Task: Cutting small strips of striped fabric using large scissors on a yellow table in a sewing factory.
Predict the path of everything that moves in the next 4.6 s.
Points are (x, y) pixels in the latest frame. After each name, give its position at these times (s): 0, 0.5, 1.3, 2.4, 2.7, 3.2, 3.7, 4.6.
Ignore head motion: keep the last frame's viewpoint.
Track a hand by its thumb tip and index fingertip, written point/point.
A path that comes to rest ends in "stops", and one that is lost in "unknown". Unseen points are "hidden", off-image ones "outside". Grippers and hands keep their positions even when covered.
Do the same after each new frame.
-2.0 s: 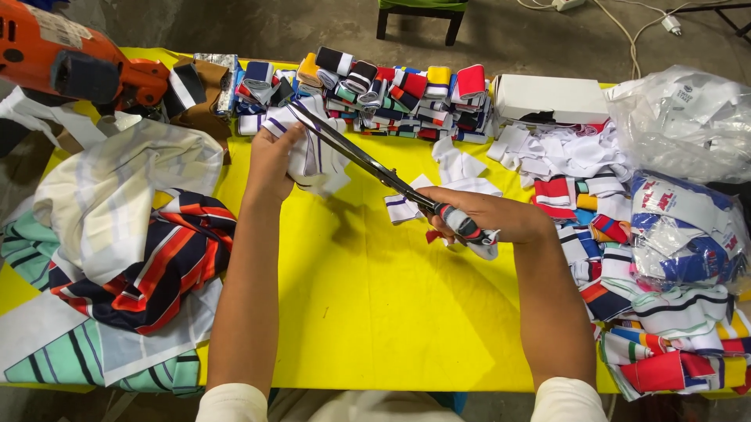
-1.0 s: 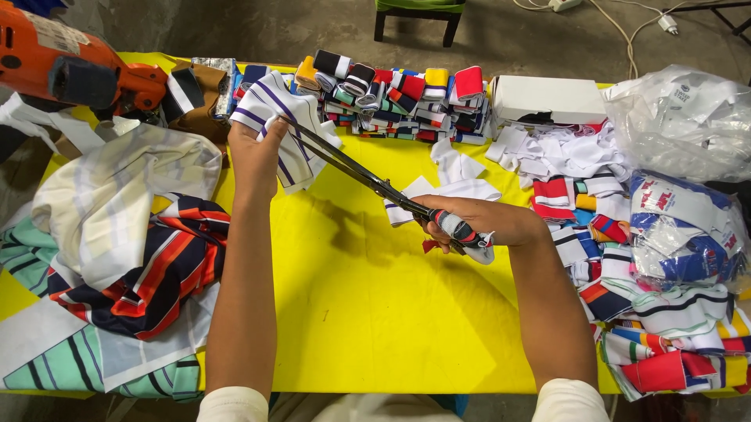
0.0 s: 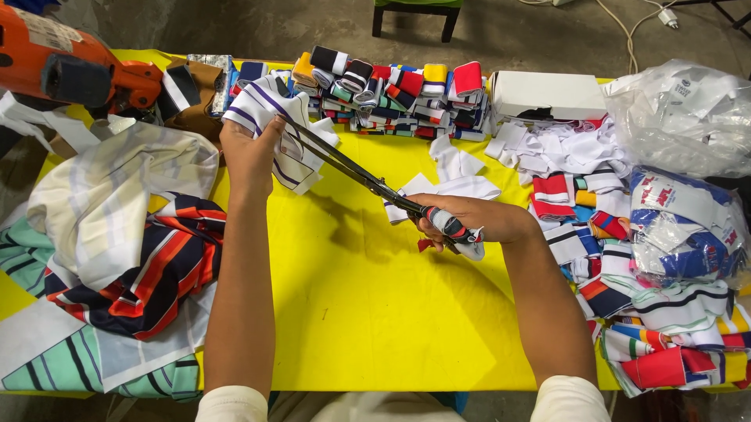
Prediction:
large black tailor scissors: (380, 190) (369, 188) (356, 184) (356, 198) (359, 191) (356, 193) (356, 194) (351, 198)
white fabric with purple stripes: (285, 127) (288, 128) (305, 144) (315, 134) (320, 121) (316, 127) (324, 130) (293, 101)
left hand: (284, 120)/(247, 104) (294, 122)/(255, 107) (292, 113)/(286, 114) (295, 105)/(307, 116) (333, 115)/(330, 113) (302, 107)/(320, 119) (317, 109)/(321, 114) (317, 113)/(277, 84)
right hand: (426, 220)/(405, 218) (410, 223)/(389, 217) (382, 227)/(371, 209) (367, 254)/(356, 235) (353, 246)/(351, 235) (361, 255)/(358, 242) (359, 255)/(358, 237) (357, 258)/(354, 243)

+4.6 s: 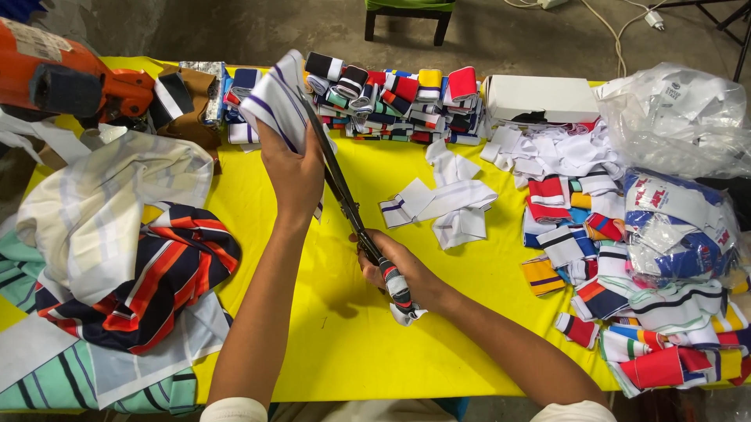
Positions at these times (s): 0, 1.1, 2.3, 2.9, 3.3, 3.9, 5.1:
white fabric with purple stripes: (289, 111) (314, 142) (306, 136) (317, 140) (321, 141) (310, 142) (314, 131)
left hand: (313, 123)/(273, 95) (311, 120)/(294, 104) (293, 111)/(307, 117) (299, 113)/(291, 104) (302, 121)/(298, 113) (281, 108)/(291, 114) (288, 114)/(280, 93)

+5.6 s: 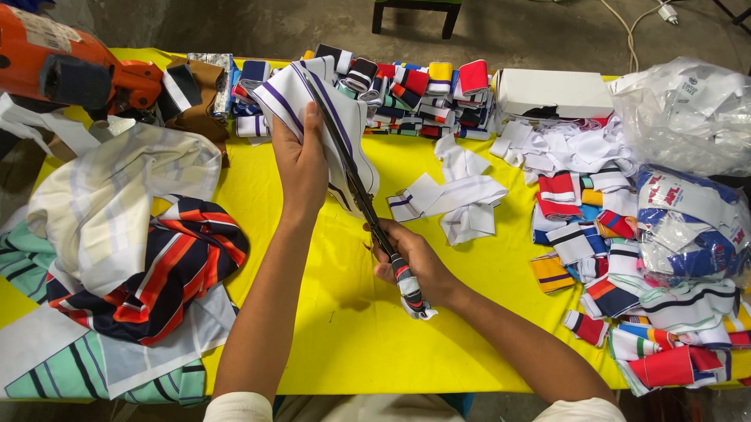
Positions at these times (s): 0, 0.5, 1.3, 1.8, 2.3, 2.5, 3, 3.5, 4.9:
white fabric with purple stripes: (327, 123) (325, 125) (322, 121) (322, 121) (318, 120) (318, 120) (337, 124) (338, 124) (345, 128)
left hand: (309, 112)/(296, 88) (303, 109)/(291, 87) (302, 107)/(290, 84) (298, 108)/(284, 81) (295, 107)/(277, 82) (295, 107)/(276, 82) (320, 119)/(304, 86) (322, 117)/(304, 85) (328, 120)/(324, 92)
right hand: (370, 266)/(369, 236) (368, 266)/(365, 238) (361, 264)/(364, 241) (370, 261)/(363, 245) (372, 262)/(366, 242) (370, 260)/(366, 240) (376, 259)/(373, 237) (374, 256)/(373, 237) (377, 251)/(379, 233)

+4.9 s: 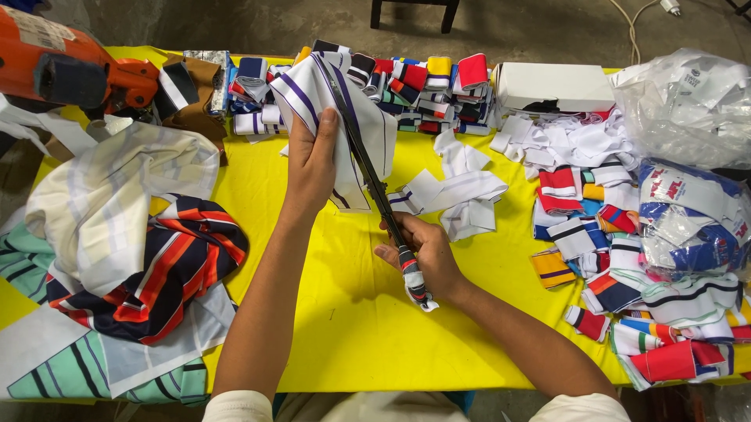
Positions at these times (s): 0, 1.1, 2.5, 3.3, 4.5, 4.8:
large black tailor scissors: (377, 189) (419, 261) (403, 261) stops
white fabric with purple stripes: (343, 123) (317, 125) (349, 171) (345, 166) (362, 170) (360, 167)
left hand: (325, 116)/(321, 87) (296, 98)/(300, 94) (363, 197)/(353, 207) (346, 180)/(337, 188) (378, 184)/(378, 179) (369, 177)/(376, 181)
right hand: (377, 247)/(379, 229) (453, 311)/(451, 255) (398, 186)/(395, 186) (386, 205)/(376, 192) (395, 170)/(389, 177) (399, 168)/(386, 168)

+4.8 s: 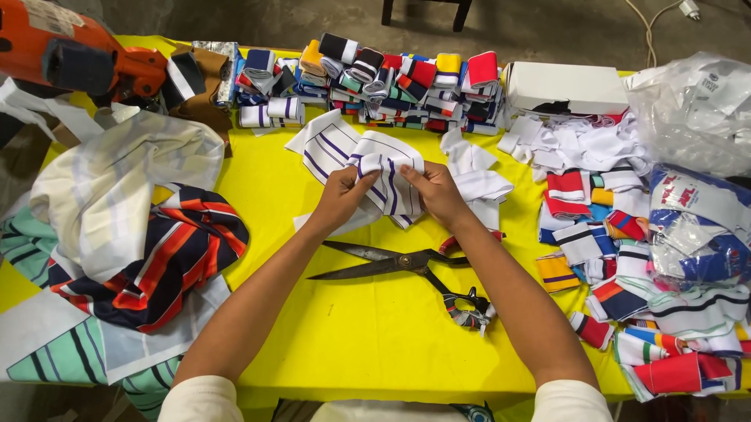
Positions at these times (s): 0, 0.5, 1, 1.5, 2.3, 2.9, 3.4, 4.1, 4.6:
large black tailor scissors: (406, 261) (406, 261) (406, 261) (406, 261) (408, 259) (406, 246) (405, 203) (390, 197) (388, 188)
white fabric with purple stripes: (366, 164) (369, 169) (368, 168) (346, 159) (349, 161) (344, 159) (339, 147) (325, 132) (336, 133)
left hand: (375, 175)/(381, 179) (368, 171)/(375, 179) (364, 163)/(370, 168) (339, 129)/(344, 137) (334, 135)/(337, 133) (324, 135)/(330, 127) (315, 133)/(312, 116) (311, 123)/(295, 101) (316, 117)/(313, 111)
right hand: (405, 166)/(392, 166) (403, 162)/(392, 161) (402, 165)/(393, 169) (459, 277)/(444, 249) (464, 289)/(433, 246) (468, 267)/(437, 244) (454, 255)/(429, 224) (412, 253)/(397, 224) (401, 253)/(391, 214)

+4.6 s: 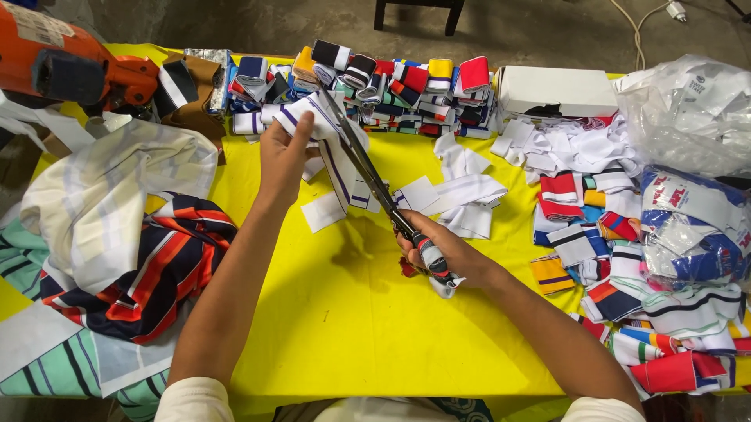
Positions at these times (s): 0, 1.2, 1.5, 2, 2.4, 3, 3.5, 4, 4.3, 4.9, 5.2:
large black tailor scissors: (381, 192) (372, 195) (371, 198) (376, 197) (374, 196) (367, 202) stops
white fabric with purple stripes: (329, 138) (315, 120) (305, 118) (321, 128) (315, 129) (309, 128) (307, 123) (311, 123) (306, 124) stops
left hand: (309, 123)/(306, 117) (339, 137)/(301, 110) (329, 127)/(288, 103) (372, 168)/(319, 102) (317, 113)/(291, 97) (330, 138)/(291, 106) (334, 136)/(284, 94) (333, 165)/(303, 89) (330, 168)/(306, 98) (345, 180)/(281, 88) (346, 176)/(282, 90)
right hand: (395, 257)/(385, 218) (384, 273)/(376, 224) (385, 276)/(377, 229) (392, 273)/(378, 234) (391, 270)/(379, 224) (386, 288)/(376, 230) (387, 285)/(377, 226) (393, 283)/(377, 226) (388, 272)/(378, 223) (386, 270)/(380, 228) (389, 268)/(381, 231)

